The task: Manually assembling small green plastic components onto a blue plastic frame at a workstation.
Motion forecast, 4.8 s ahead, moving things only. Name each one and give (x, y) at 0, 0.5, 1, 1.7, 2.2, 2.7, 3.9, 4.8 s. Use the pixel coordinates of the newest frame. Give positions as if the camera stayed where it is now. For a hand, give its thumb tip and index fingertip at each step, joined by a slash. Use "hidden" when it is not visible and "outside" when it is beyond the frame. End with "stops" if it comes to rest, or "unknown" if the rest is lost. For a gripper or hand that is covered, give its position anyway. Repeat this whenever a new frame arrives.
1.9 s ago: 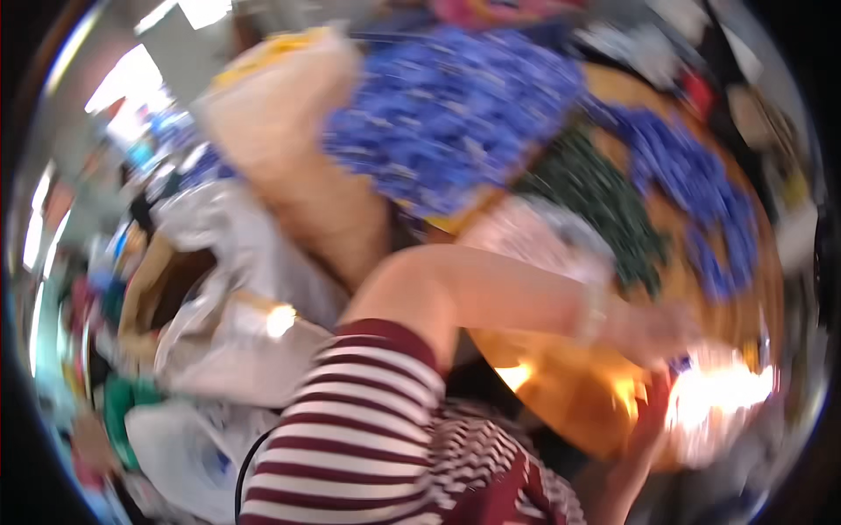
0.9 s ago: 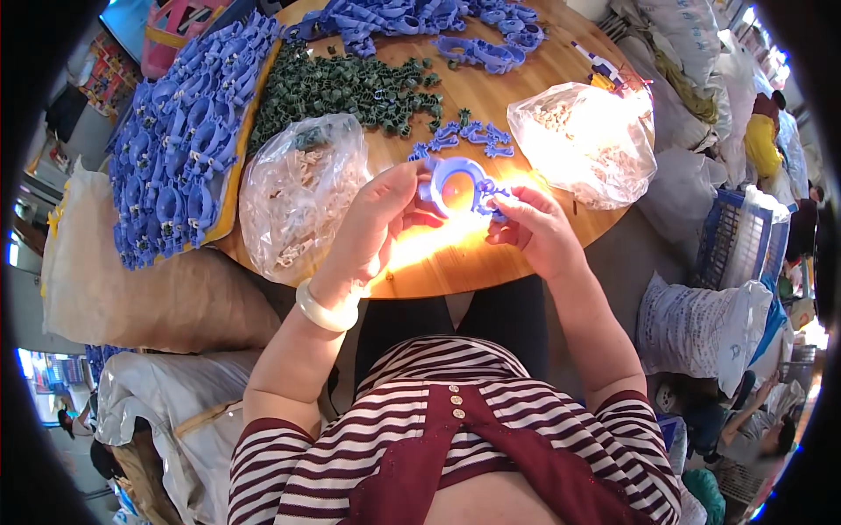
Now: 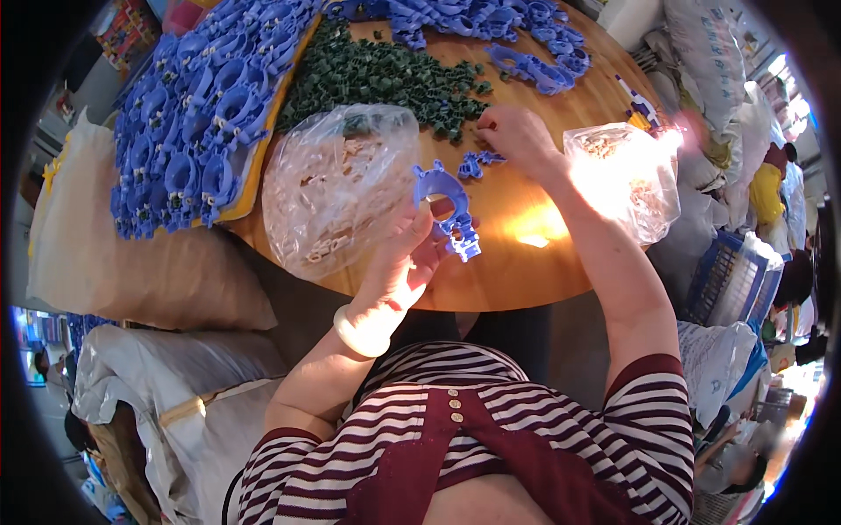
blue ring-shaped toy frame: (447, 207) (449, 212) (446, 210) (446, 213) (451, 214) (450, 215) (447, 215) (403, 243)
small green plastic insert: hidden (488, 206) (457, 238) (456, 238) (453, 243) (453, 241) (447, 244) (402, 273)
left hand: (421, 207)/(450, 193) (428, 210)/(451, 189) (434, 230)/(444, 187) (434, 231)/(443, 191) (438, 226)/(450, 195) (441, 229)/(444, 188) (432, 226)/(437, 187) (368, 247)/(400, 219)
right hand: (482, 131)/(484, 125) (496, 213)/(493, 199) (469, 253)/(463, 238) (465, 265)/(461, 245) (467, 263)/(464, 242) (461, 260)/(462, 249) (463, 264)/(458, 246) (371, 159)/(372, 160)

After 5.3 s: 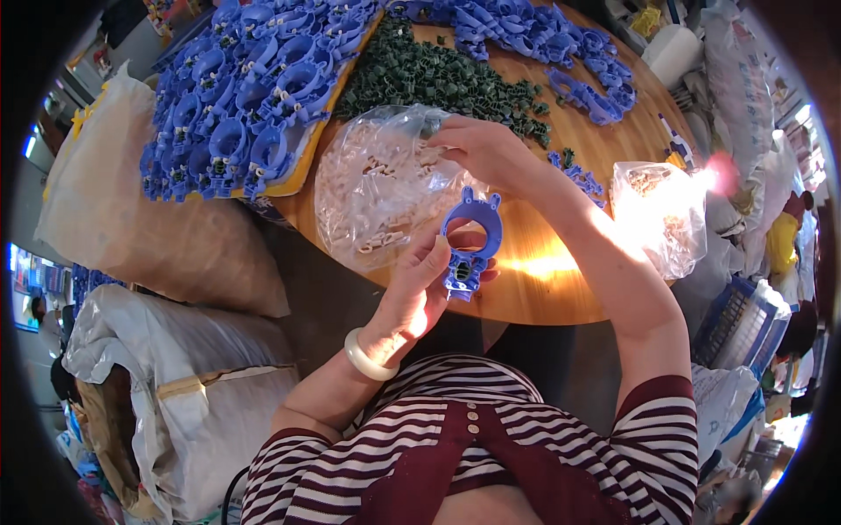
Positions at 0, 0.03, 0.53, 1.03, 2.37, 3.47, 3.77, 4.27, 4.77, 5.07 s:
blue ring-shaped toy frame: (469, 243) (468, 244) (464, 241) (490, 234) (512, 246) (520, 253) (511, 247) (522, 256) stops
small green plastic insert: (463, 270) (461, 271) (458, 268) (491, 267) (510, 275) hidden hidden (526, 275) (525, 278) hidden
small beige plastic piece: hidden hidden (467, 155) (505, 261) (505, 278) stops
left hand: (439, 236)/(468, 218) (438, 237)/(468, 218) (432, 237)/(461, 217) (478, 258)/(479, 205) (515, 300)/(495, 210) (494, 250)/(513, 212) (492, 243)/(503, 207) (510, 280)/(517, 212) (507, 282)/(519, 215) (511, 281)/(521, 218)
right hand: (446, 150)/(432, 140) (443, 151)/(430, 142) (475, 160)/(468, 159) (524, 264)/(512, 251) (518, 290)/(522, 278) (512, 286)/(517, 279) (517, 287)/(524, 280) (510, 289)/(518, 287) stops

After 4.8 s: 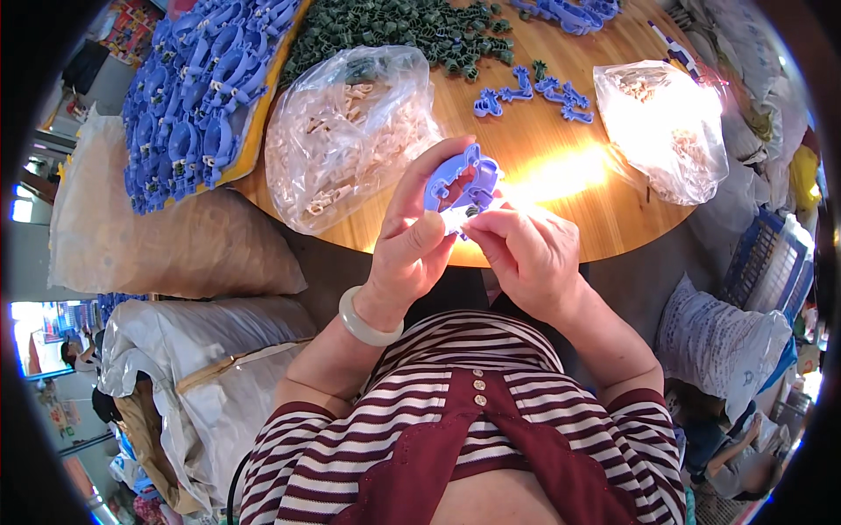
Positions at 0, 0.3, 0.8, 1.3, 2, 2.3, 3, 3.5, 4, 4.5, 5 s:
blue ring-shaped toy frame: (463, 188) (466, 188) (471, 182) (468, 180) (471, 188) (470, 189) (474, 176) (473, 174) (490, 186) stops
small green plastic insert: (470, 210) hidden hidden hidden (482, 209) (475, 211) hidden hidden (493, 219) stops
small beige plastic piece: (455, 220) (456, 220) (463, 216) (465, 212) (469, 218) (464, 219) (464, 208) (458, 204) (477, 210) stops
left hand: (432, 219)/(459, 137) (439, 217)/(463, 140) (438, 205)/(462, 139) (435, 196)/(460, 133) (456, 225)/(473, 142) (455, 221)/(473, 148) (437, 187)/(467, 141) (430, 160)/(473, 147) (435, 149)/(511, 173) (436, 145)/(507, 159) (437, 148)/(508, 159)
right hand: (469, 232)/(477, 223) (471, 231)/(481, 220) (472, 227)/(483, 220) (483, 226)/(495, 215) (481, 231)/(491, 230) (475, 225)/(486, 226) (475, 217)/(483, 210) (479, 211)/(482, 206) (666, 110)/(665, 106) (651, 106)/(644, 103) (631, 170)/(624, 144)

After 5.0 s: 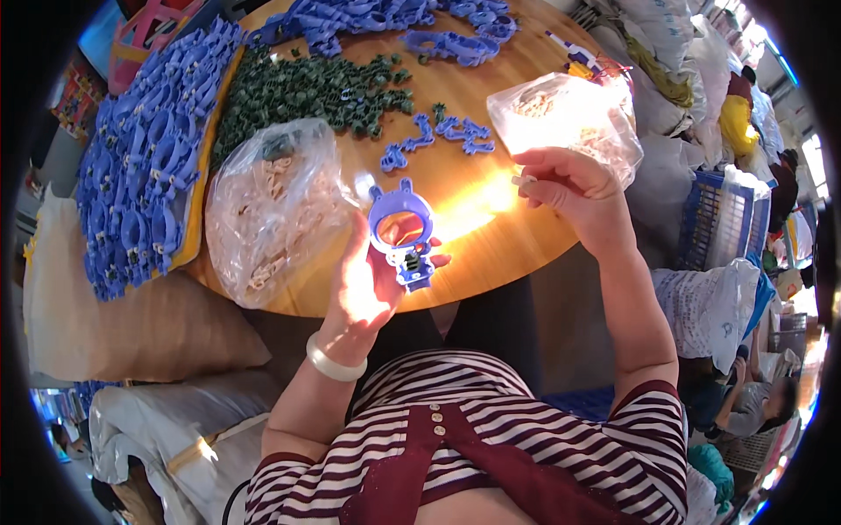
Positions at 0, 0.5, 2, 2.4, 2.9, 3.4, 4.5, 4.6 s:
blue ring-shaped toy frame: (403, 234) (402, 232) (402, 243) (402, 242) (404, 241) (411, 238) (433, 236) (432, 236)
small green plastic insert: (411, 261) (411, 258) (412, 261) (412, 262) (418, 262) (422, 272) (412, 244) (412, 244)
small beige plastic piece: (519, 180) (463, 220) (432, 245) (431, 244) (432, 249) (429, 257) hidden hidden
left hand: (349, 212)/(416, 207) (344, 213)/(411, 205) (400, 278)/(383, 188) (400, 279)/(385, 191) (391, 271)/(388, 191) (356, 215)/(420, 208) (395, 238)/(391, 204) (396, 238)/(391, 203)
right hand: (528, 188)/(516, 165) (478, 228)/(465, 213) (437, 253)/(442, 248) (434, 252)/(438, 247) (438, 254)/(443, 248) (454, 216)/(457, 203) (453, 218)/(480, 217) (452, 218)/(479, 216)

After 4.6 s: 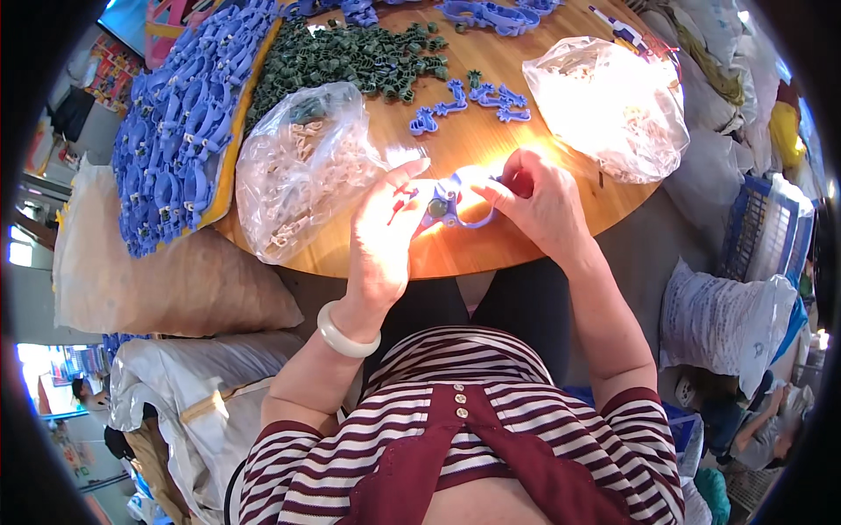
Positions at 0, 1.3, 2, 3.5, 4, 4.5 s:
blue ring-shaped toy frame: (457, 201) (424, 201) (445, 205) (443, 205) (446, 203) (437, 200)
small green plastic insert: (436, 207) (402, 213) (421, 215) (437, 225) (441, 223) (434, 215)
small blue plastic limb piece: (423, 122) (433, 116) (514, 141) (458, 222) (460, 221) (444, 205)
left hand: (418, 199)/(417, 165) (385, 205)/(383, 175) (403, 207)/(402, 174) (425, 221)/(419, 178) (426, 223)/(422, 179) (419, 211)/(413, 174)
right hand: (480, 184)/(510, 184) (448, 131)/(444, 117) (516, 155)/(507, 144) (479, 225)/(477, 208) (479, 223)/(477, 208) (463, 209)/(454, 196)

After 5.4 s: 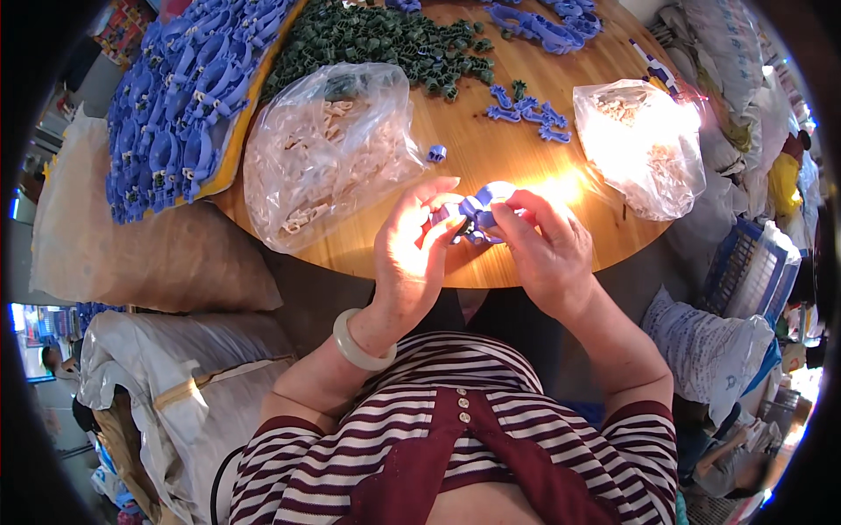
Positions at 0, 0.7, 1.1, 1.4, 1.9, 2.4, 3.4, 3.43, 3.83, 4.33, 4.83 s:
blue ring-shaped toy frame: (473, 214) (475, 215) (477, 213) (476, 214) (479, 210) (480, 205) (497, 206) (498, 206) (504, 208) (504, 207) (511, 213)
small green plastic insert: (467, 227) (465, 222) (464, 218) (461, 221) (461, 220) (458, 214) (472, 222) (472, 223) (480, 224) (487, 227) hidden
small blue plastic limb piece: (486, 219) (483, 205) (491, 204) (484, 204) (493, 196) (490, 189) (504, 206) (504, 207) (512, 212) (517, 215) (531, 221)
small blue plastic limb piece: (503, 113) (503, 113) (503, 113) (503, 113) (503, 113) (500, 120) (503, 251) (504, 251) (510, 251) (511, 248) (527, 247)
left hand: (457, 220)/(454, 182) (456, 210)/(454, 179) (442, 202)/(447, 174) (445, 211)/(447, 176) (451, 211)/(448, 176) (444, 207)/(445, 172) (456, 211)/(456, 177) (457, 211)/(459, 178) (464, 218)/(467, 182) (467, 223)/(471, 184) (479, 228)/(488, 192)
right hand: (505, 229)/(501, 210) (499, 219)/(492, 194) (507, 214)/(500, 187) (502, 215)/(493, 193) (506, 209)/(500, 177) (515, 127)/(499, 105) (511, 262)/(516, 250) (512, 260)/(516, 249) (517, 257)/(520, 243) (521, 249)/(522, 238) (508, 255)/(552, 221)

